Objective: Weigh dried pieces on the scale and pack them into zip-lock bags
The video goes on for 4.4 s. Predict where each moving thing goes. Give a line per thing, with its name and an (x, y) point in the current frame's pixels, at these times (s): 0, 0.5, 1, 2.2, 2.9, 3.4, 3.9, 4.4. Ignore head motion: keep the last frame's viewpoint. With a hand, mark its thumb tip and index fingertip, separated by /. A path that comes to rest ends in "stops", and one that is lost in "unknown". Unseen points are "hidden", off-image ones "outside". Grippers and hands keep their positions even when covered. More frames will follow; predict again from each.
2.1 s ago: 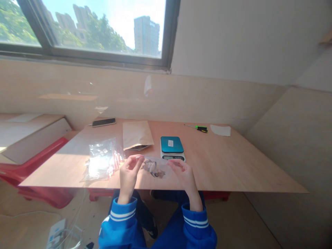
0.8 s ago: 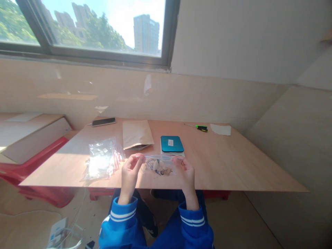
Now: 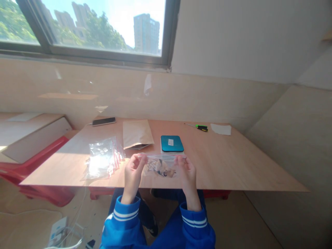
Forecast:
left hand: (145, 156)/(145, 160) (148, 158)/(148, 158) (148, 158)/(147, 159) (149, 160)/(149, 161) (151, 161)/(150, 164) (154, 162)/(153, 165) (153, 163)/(151, 165) (158, 164)/(157, 165)
right hand: (178, 157)/(176, 158) (172, 159)/(170, 157) (172, 159)/(171, 159) (168, 162)/(167, 161) (170, 161)/(170, 164) (164, 163)/(164, 165) (165, 163)/(165, 165) (162, 165)/(161, 164)

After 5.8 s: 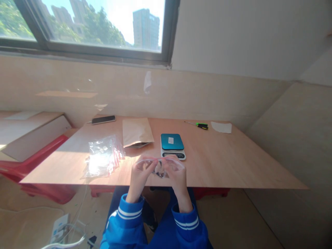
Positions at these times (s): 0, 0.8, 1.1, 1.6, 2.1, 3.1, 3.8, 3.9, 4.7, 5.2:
filled clear zip-lock bag: (159, 169) (163, 171) (164, 172) (166, 171) (166, 172) (198, 152) (197, 146) stops
brown kraft paper pouch: (137, 132) (137, 132) (137, 132) (137, 132) (137, 132) (137, 132) (141, 131) (143, 133) (145, 136) (146, 136)
left hand: (157, 161)/(157, 162) (161, 162)/(162, 164) (161, 163)/(161, 165) (160, 160)/(161, 161) (147, 153)/(162, 160) (135, 152)/(139, 150) (140, 138)/(144, 135) (142, 139)/(147, 135) (145, 144)/(148, 139) (142, 138)/(144, 134)
right hand: (163, 159)/(163, 160) (165, 162)/(165, 164) (166, 163)/(165, 165) (173, 163)/(167, 162) (178, 163)/(178, 160) (198, 159)/(197, 151) (147, 155)/(139, 147) (144, 149)/(137, 144) (148, 148)/(143, 143) (151, 146)/(146, 137)

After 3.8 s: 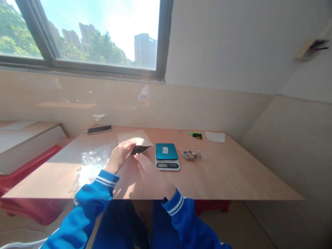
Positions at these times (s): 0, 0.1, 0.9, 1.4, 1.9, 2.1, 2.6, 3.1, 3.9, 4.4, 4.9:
handful of dried peel pieces: hidden hidden hidden (144, 152) (169, 148) (168, 149) (165, 150) (163, 151) stops
left hand: (133, 148)/(138, 145) (135, 148)/(140, 145) (138, 154)/(141, 149) (135, 148)/(138, 144) (134, 145)/(137, 141) (135, 146)/(137, 142) (133, 148)/(137, 145) (133, 149)/(137, 145) (133, 150)/(136, 147) (137, 150)/(139, 146) (134, 155)/(138, 151)
right hand: (140, 165)/(132, 157) (137, 159)/(130, 154) (142, 158)/(137, 153) (144, 156)/(139, 147) (170, 148)/(169, 143) (170, 150)/(167, 145) (165, 149)/(165, 145) (167, 145)/(168, 145) (169, 151)/(169, 151) (141, 164)/(131, 165) (138, 160)/(134, 157)

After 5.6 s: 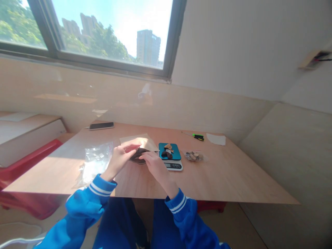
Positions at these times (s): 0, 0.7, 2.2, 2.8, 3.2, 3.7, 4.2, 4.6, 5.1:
handful of dried peel pieces: (143, 155) (176, 150) stops
left hand: (139, 150)/(141, 147) (134, 149)/(136, 145) (136, 154)/(139, 151) (133, 150)/(136, 147) (132, 152)/(134, 149) (134, 151)/(136, 149) (134, 153)/(136, 150) (134, 154)/(136, 151) (134, 156)/(136, 153)
right hand: (145, 158)/(137, 160) (177, 150)/(177, 147) (139, 160)/(136, 154) (164, 151)/(160, 146) (166, 147)/(164, 146) (165, 175)/(159, 175) (144, 204)/(137, 204) (143, 186)/(135, 182) (146, 186)/(138, 181)

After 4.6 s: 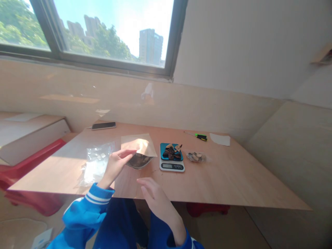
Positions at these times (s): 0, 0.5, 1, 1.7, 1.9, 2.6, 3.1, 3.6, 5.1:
dark triangular dried peel piece: hidden hidden hidden hidden hidden (176, 148) (189, 155) (196, 172) hidden
right hand: (143, 188)/(136, 183) (146, 187)/(139, 182) (171, 153)/(164, 151) (172, 152)/(169, 149) (172, 153)/(169, 150) (174, 147)/(173, 149) (194, 158)/(193, 159) (200, 175)/(198, 177) (173, 148)/(174, 150)

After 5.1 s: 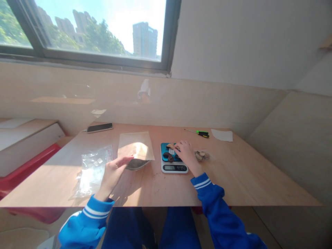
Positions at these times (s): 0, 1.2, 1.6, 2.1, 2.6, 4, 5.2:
empty clear zip-lock bag: hidden hidden hidden (98, 170) (98, 170) (99, 168) (146, 161)
left hand: (130, 163)/(133, 159) (128, 167)/(132, 163) (129, 168)/(132, 165) (133, 168)/(137, 164) (135, 164)/(138, 162) (109, 169)/(110, 170) (143, 164)/(142, 165)
right hand: (175, 148)/(176, 150) (178, 146)/(176, 145) (192, 157)/(188, 155) (214, 201)/(209, 198) (173, 195)/(166, 193) (162, 201)/(154, 201) (179, 156)/(175, 148)

